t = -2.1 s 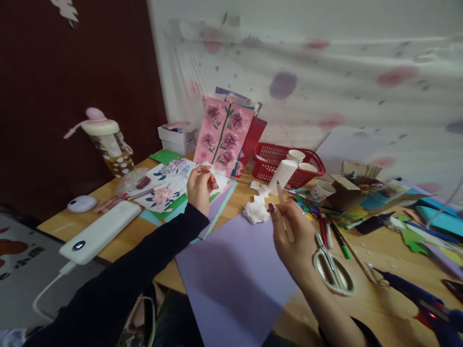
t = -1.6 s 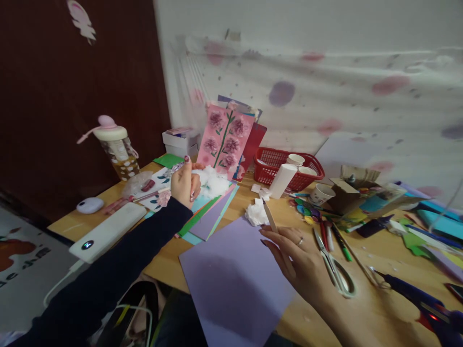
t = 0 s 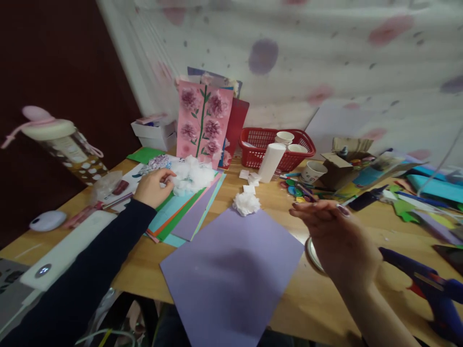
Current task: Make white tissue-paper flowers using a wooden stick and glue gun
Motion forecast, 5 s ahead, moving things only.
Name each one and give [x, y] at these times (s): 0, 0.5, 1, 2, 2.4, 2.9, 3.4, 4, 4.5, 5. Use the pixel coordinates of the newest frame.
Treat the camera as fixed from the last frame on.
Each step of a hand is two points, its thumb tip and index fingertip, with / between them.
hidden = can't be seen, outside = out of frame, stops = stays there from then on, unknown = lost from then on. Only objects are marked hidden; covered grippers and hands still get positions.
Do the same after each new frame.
wooden stick: [343, 211] [381, 235] [332, 226] [277, 215] [279, 213] [285, 213] [280, 219] [284, 218] [285, 217] [268, 214]
small white tissue square: hidden hidden [209, 194] [245, 208] [244, 206] [247, 208] [242, 214] [234, 201] hidden hidden
left hand: [169, 183]/[174, 177] [175, 188]/[175, 180] [208, 196]/[209, 195] [238, 206]/[243, 206] [238, 209]/[244, 212] [240, 212]/[243, 211] [243, 212]/[248, 215] [233, 199]/[232, 195] [238, 201]/[242, 202] [237, 199]/[241, 196]
right hand: [335, 207]/[317, 211] [348, 226]/[354, 231] unknown

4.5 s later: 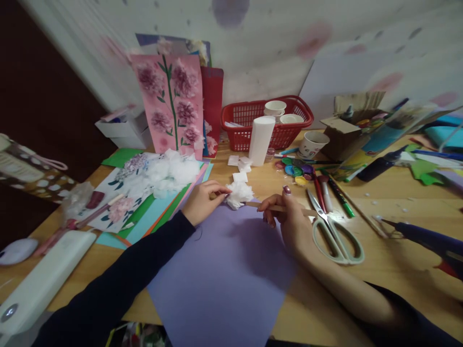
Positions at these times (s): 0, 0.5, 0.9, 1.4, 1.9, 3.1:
wooden stick: [279, 209] [258, 207] [251, 203] [252, 203] [278, 209] [251, 202]
left hand: [225, 194]/[231, 194] [225, 192]/[229, 188] [225, 193]/[228, 188] [225, 193]/[228, 187] [213, 185]/[216, 182] [226, 191]/[227, 190]
right hand: [290, 186]/[260, 212] [250, 194]/[251, 209] [248, 192]/[248, 205] [248, 191]/[248, 204] [289, 185]/[278, 209] [246, 191]/[246, 204]

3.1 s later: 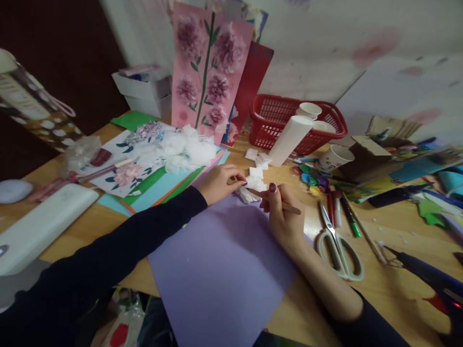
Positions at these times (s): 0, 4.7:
wooden stick: [272, 200] outside
left hand: [243, 183]/[245, 182] [344, 66]/[333, 118]

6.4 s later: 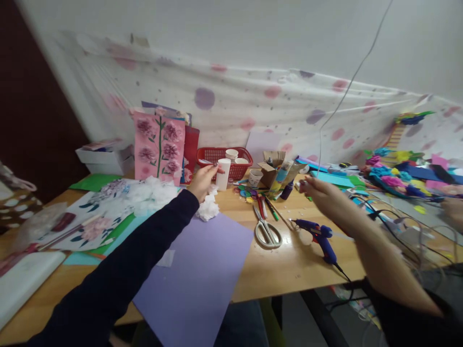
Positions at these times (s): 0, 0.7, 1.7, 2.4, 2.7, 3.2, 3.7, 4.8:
wooden stick: hidden [279, 204] hidden [289, 209] [299, 208] [309, 215] [306, 222] [317, 227]
left hand: [218, 168]/[224, 176] [207, 183]/[211, 188] [232, 194]/[241, 194] [269, 201]/[268, 195] [259, 198]/[253, 200] [263, 192]/[263, 192] [255, 194]/[255, 193] [260, 194]/[258, 196]

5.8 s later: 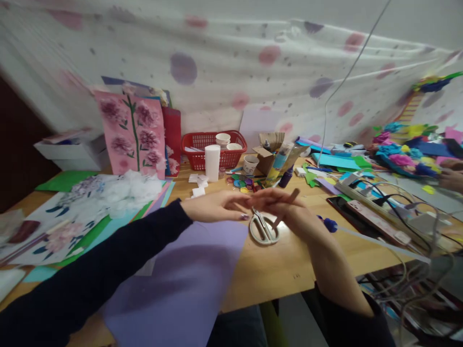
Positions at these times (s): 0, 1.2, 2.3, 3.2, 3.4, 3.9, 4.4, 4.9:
wooden stick: [286, 209] [225, 201] [215, 219] [217, 220] [216, 220] [217, 218] [220, 208] [213, 208]
small white tissue square: [146, 268] [142, 270] [187, 232] [188, 233] [188, 231] [187, 224] [184, 208] hidden
right hand: [265, 204]/[255, 199] [215, 190]/[216, 208] [208, 206]/[205, 215] [210, 206]/[205, 216] [209, 206]/[205, 217] [211, 203]/[207, 215] [211, 195]/[210, 201] [205, 198]/[205, 202]

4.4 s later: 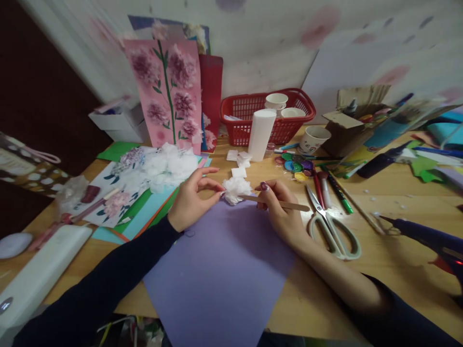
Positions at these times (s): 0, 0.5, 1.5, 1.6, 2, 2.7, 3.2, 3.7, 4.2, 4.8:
wooden stick: [273, 202] [263, 201] [257, 196] [264, 195] [283, 195] [283, 198] [256, 200] [252, 195] [272, 195] [287, 199]
left hand: [222, 194]/[217, 172] [227, 190]/[222, 168] [227, 187]/[224, 168] [227, 188]/[224, 167] [171, 157]/[175, 147] [179, 165]/[180, 167] [180, 168]/[182, 170] [181, 169]/[182, 170] [183, 166]/[181, 166] [179, 162]/[179, 163]
right hand: [263, 184]/[258, 191] [253, 186]/[252, 190] [249, 179]/[249, 181] [256, 179]/[255, 178] [275, 180]/[276, 175] [271, 180]/[271, 176] [247, 185]/[247, 179] [244, 181]/[243, 174] [262, 175]/[264, 169] [278, 177]/[281, 174]

